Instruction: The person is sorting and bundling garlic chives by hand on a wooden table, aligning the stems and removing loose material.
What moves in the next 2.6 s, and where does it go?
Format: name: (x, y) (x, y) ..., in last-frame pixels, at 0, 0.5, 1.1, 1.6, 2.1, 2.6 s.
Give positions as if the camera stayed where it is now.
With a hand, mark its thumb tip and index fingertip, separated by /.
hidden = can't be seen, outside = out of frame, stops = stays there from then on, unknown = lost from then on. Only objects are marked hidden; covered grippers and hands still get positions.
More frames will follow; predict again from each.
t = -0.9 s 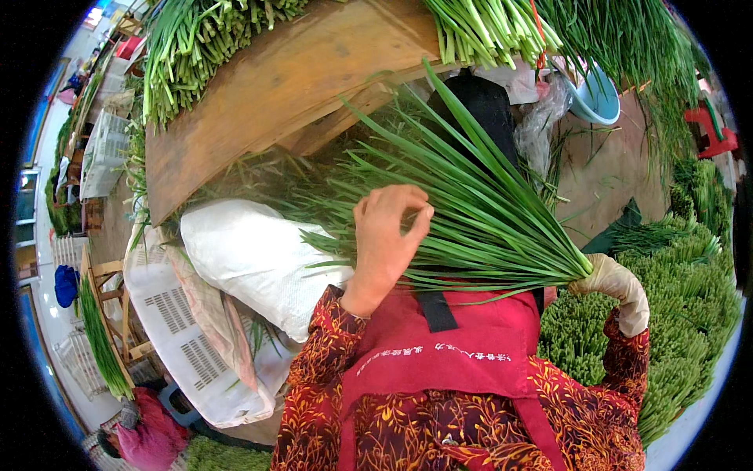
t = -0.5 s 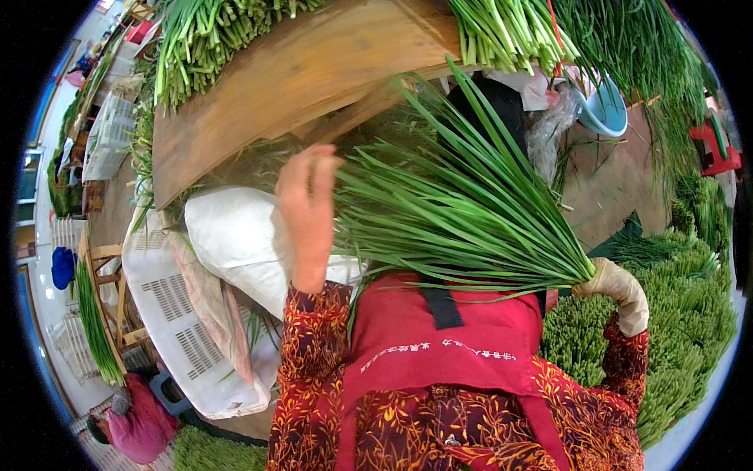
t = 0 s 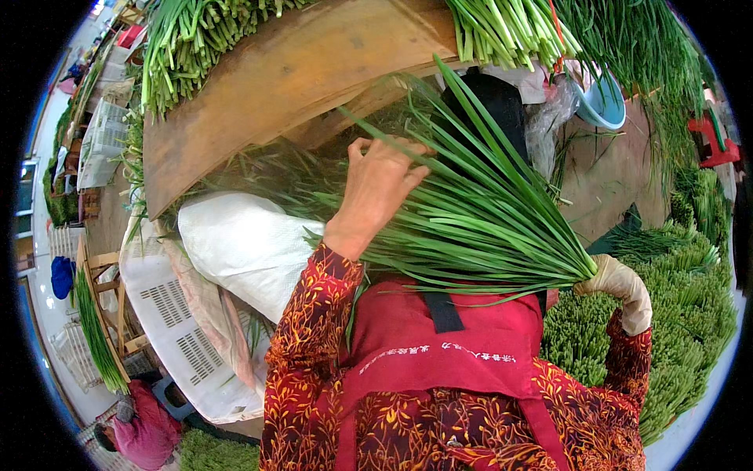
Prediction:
bunch of garlic chives: (485, 221) (490, 217) (484, 238) (512, 348) (507, 296) outside
left hand: (424, 171)/(423, 152) (435, 167)/(438, 158) (327, 270)/(235, 108) (515, 384)/(564, 282) (474, 361)/(497, 288) outside
right hand: (577, 290)/(576, 279) (577, 289)/(574, 276) (612, 280)/(614, 258) (665, 217)/(672, 207) (621, 248)/(606, 223) (488, 46)/(478, 52)

